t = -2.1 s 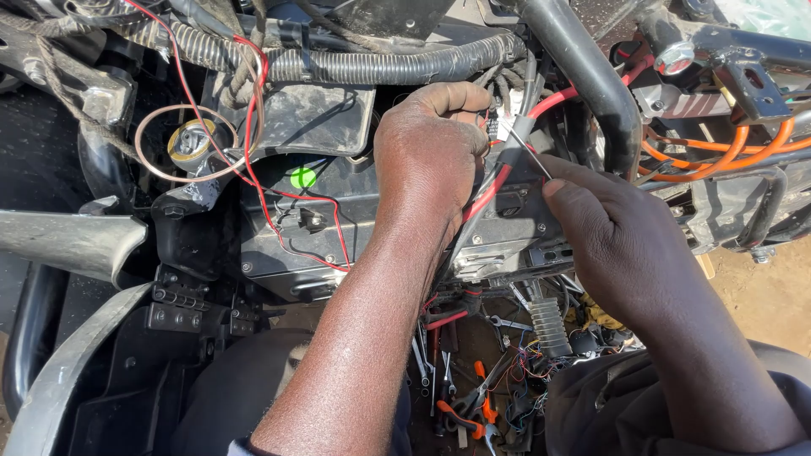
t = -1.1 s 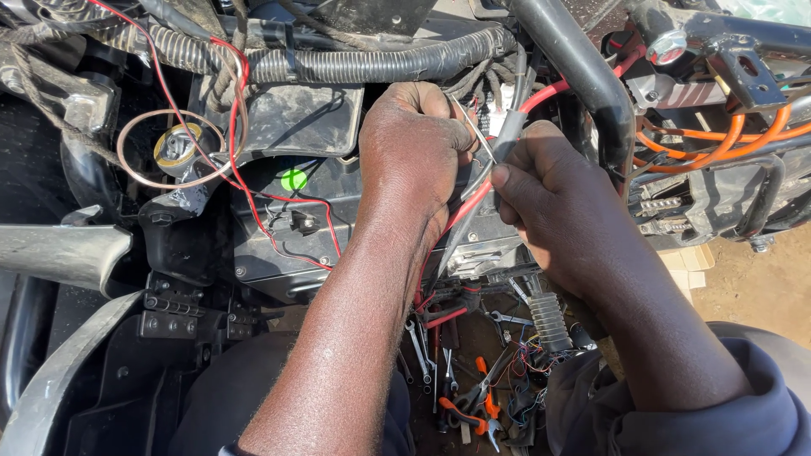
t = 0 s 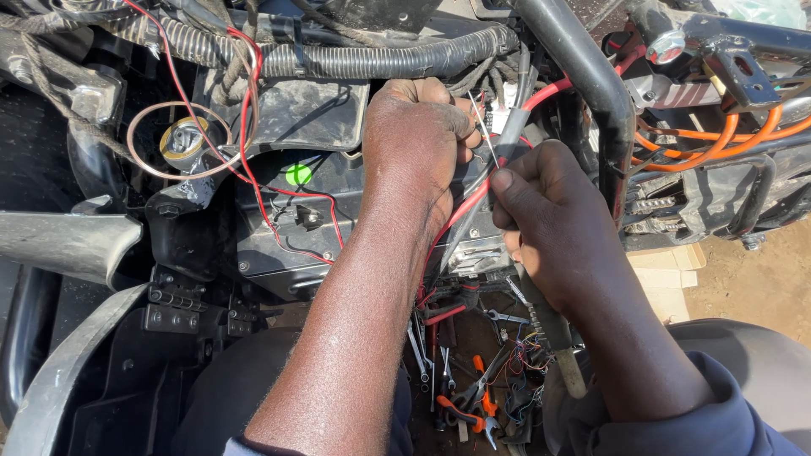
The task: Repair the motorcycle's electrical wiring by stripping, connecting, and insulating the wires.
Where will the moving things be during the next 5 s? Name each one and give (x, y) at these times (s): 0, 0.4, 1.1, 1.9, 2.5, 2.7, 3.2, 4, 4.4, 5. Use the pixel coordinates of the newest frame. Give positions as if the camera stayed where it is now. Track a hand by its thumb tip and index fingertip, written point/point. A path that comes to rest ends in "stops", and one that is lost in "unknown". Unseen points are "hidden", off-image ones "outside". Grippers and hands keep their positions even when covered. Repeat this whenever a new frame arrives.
knife with wrapped handle: (522, 260) (529, 247) (509, 205) (525, 210) (511, 248) (534, 216) (587, 186) (594, 190) (515, 145) (547, 281)
left hand: (465, 134)/(427, 126) (464, 126)/(435, 122) (462, 115)/(440, 113) (457, 132)/(422, 123) (467, 130)/(426, 124) (465, 129)/(431, 116) (468, 118)/(440, 94) (473, 129)/(417, 120) (466, 130)/(435, 112) (457, 130)/(434, 110)
right hand: (497, 178)/(509, 195) (500, 181)/(513, 193) (490, 167)/(512, 156) (504, 183)/(529, 194) (504, 178)/(513, 199) (538, 157)/(526, 181) (500, 107)/(531, 126) (492, 101)/(531, 134) (509, 139)/(541, 209) (509, 182)/(483, 189)

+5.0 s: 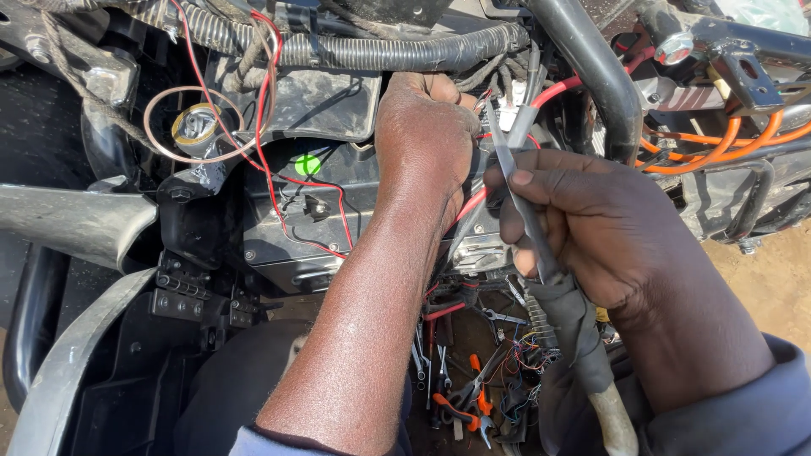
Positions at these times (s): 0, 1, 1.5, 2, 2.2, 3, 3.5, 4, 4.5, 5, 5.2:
knife with wrapped handle: (551, 276) (546, 269) (547, 273) (540, 265) (583, 277) (731, 258) (558, 193) (558, 183) (727, 288) (687, 310) (709, 309)
short thin red wire: (531, 139) (531, 139) (531, 139) (531, 139) (531, 139) (531, 139) (531, 139) (531, 129) (763, 198) (660, 245) (677, 226)
left hand: (464, 127)/(443, 105) (468, 119)/(435, 114) (479, 108)/(462, 117) (485, 100)/(457, 108) (482, 99)/(464, 97) (393, 66)/(411, 63) (438, 134)/(454, 96) (451, 152)/(454, 126) (442, 151)/(452, 131) (545, 199)/(551, 209) (538, 164)/(532, 176)
right hand: (516, 177)/(490, 185) (519, 174)/(502, 181) (528, 175)/(498, 184) (514, 163)/(490, 178) (559, 166)/(531, 178) (693, 211)/(677, 194) (549, 118)/(538, 145) (540, 147)/(543, 166) (722, 203)/(696, 225) (624, 249)/(639, 272) (642, 246)/(657, 270)

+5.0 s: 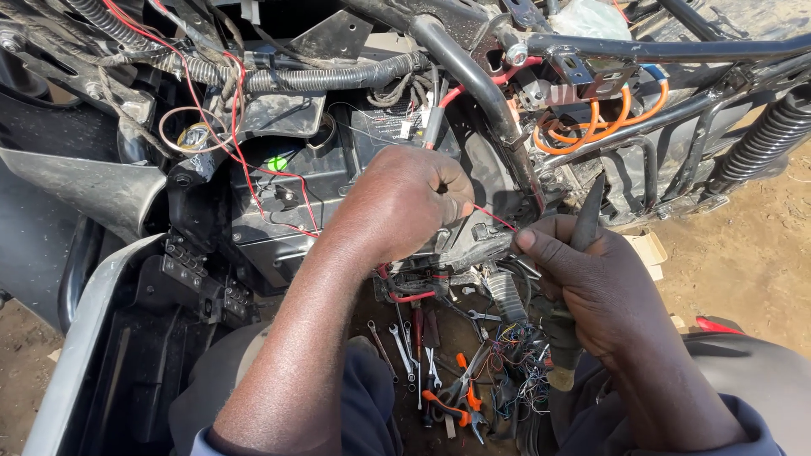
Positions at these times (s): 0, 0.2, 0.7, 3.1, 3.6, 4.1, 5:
knife with wrapped handle: (570, 279) (585, 276) (581, 259) hidden hidden (710, 228) (535, 235)
short thin red wire: (497, 219) (498, 203) (529, 226) hidden hidden hidden (529, 184)
left hand: (457, 205)/(462, 213) (445, 179)/(441, 189) (517, 241)/(532, 248) unknown
right hand: (519, 237)/(534, 254) (531, 234)/(546, 251) (526, 222)/(521, 242) unknown

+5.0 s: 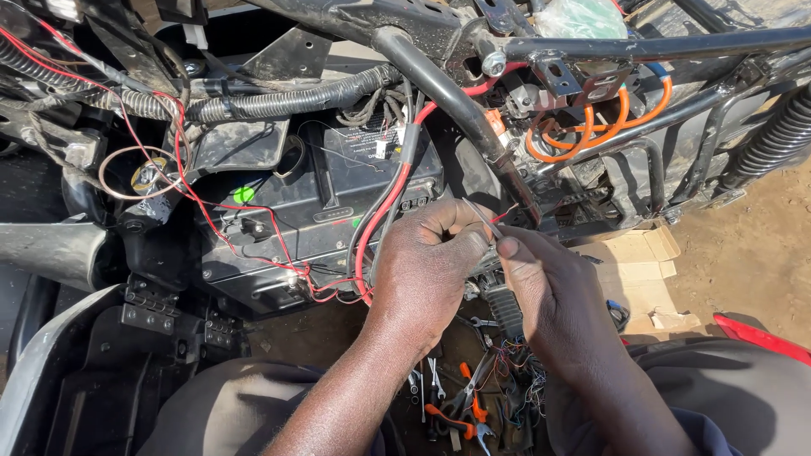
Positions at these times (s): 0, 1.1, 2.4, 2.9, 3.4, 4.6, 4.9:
knife with wrapped handle: (520, 253) (548, 220) (580, 253) (577, 259) (591, 247) (581, 265) (588, 270)
short thin red wire: (497, 219) (522, 226) (505, 248) (505, 256) (496, 250) (523, 233) (510, 214)
left hand: (475, 235)/(493, 240) (520, 229)/(526, 194) (515, 270)/(485, 264) (501, 262)/(512, 273) (500, 257)/(480, 256) (508, 242)/(516, 251) (499, 223)/(502, 231)
right hand: (507, 243)/(483, 246) (548, 209)/(529, 206) (524, 239)/(524, 230) (519, 248)/(519, 239) (536, 228)/(541, 225) (540, 229)/(532, 254) (544, 229)/(530, 242)

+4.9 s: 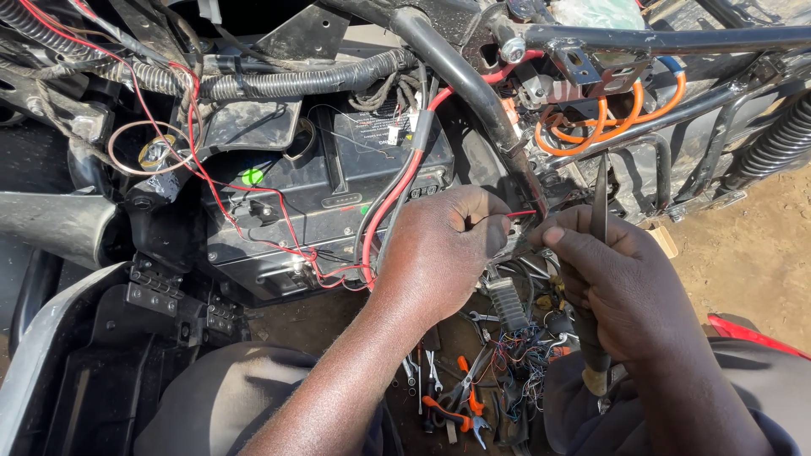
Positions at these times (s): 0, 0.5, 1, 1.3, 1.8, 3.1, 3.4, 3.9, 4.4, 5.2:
knife with wrapped handle: (596, 272) (617, 261) (533, 286) (544, 291) (518, 276) (457, 390) stops
short thin red wire: (517, 214) (532, 207) (441, 201) (410, 188) (338, 201) (421, 166) (457, 187) (454, 190) (435, 157) (418, 152)
left hand: (506, 222)/(508, 231) (492, 205)/(498, 213) (440, 170)/(421, 151) (407, 147)/(415, 127) (320, 102)/(324, 99) (412, 122)/(404, 132) (391, 150)/(388, 128) (387, 156)/(385, 140) (387, 160)/(402, 148) (389, 158)/(394, 150)
right hand: (550, 230)/(535, 242) (566, 214)/(567, 224) (484, 264)/(484, 256) (511, 276)/(505, 246) (506, 253)/(476, 253) (420, 161)/(417, 138) (446, 158)/(447, 173) (446, 159)/(435, 161) (427, 163)/(412, 130) (430, 173)/(434, 169)

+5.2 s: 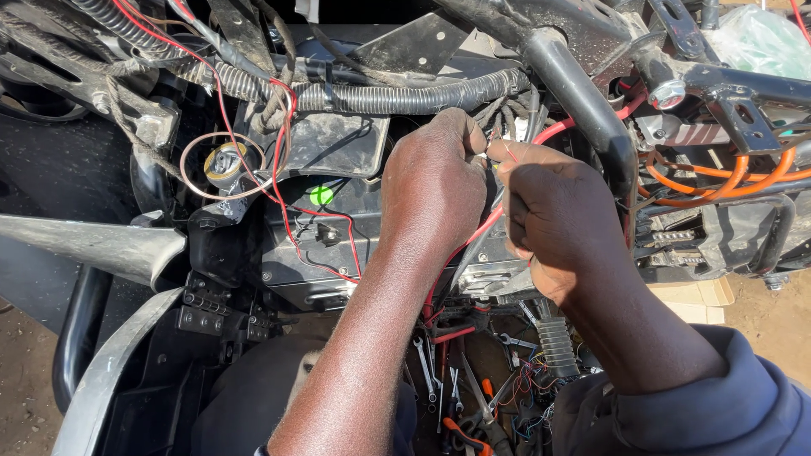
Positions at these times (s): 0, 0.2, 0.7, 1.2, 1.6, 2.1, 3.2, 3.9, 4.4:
short thin red wire: (504, 165) (511, 141) (516, 133) (515, 158) (517, 159) (510, 150) (524, 162) (498, 154) (491, 197)
left hand: (464, 165)/(471, 157) (473, 159)/(486, 147) (480, 153)/(482, 147) (486, 149)/(487, 155) (490, 147)/(489, 158) (486, 149)/(490, 151) (481, 159)/(498, 135) (480, 160)/(502, 136) (474, 164)/(503, 145)
right hand: (513, 190)/(520, 187) (502, 176)/(483, 165) (515, 135)/(492, 131) (541, 158)/(533, 173) (540, 160)/(550, 171) (532, 157)/(531, 156) (522, 159)/(507, 139) (517, 156)/(507, 124) (526, 167)/(505, 157)

